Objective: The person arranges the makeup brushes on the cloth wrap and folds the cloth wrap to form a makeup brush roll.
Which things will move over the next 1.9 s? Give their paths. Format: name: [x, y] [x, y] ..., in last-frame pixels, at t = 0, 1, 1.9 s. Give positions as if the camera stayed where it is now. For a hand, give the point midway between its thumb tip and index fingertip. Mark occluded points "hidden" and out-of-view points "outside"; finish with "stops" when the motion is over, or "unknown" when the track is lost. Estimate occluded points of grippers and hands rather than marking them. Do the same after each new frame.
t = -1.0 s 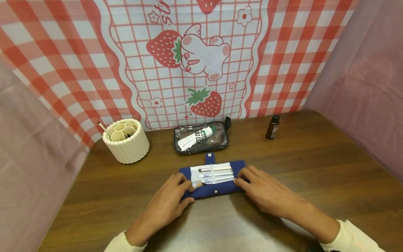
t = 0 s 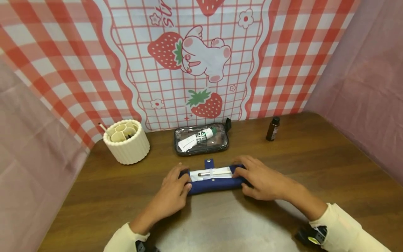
left hand: [191, 186] [196, 178] unknown
right hand: [237, 182] [220, 176] unknown

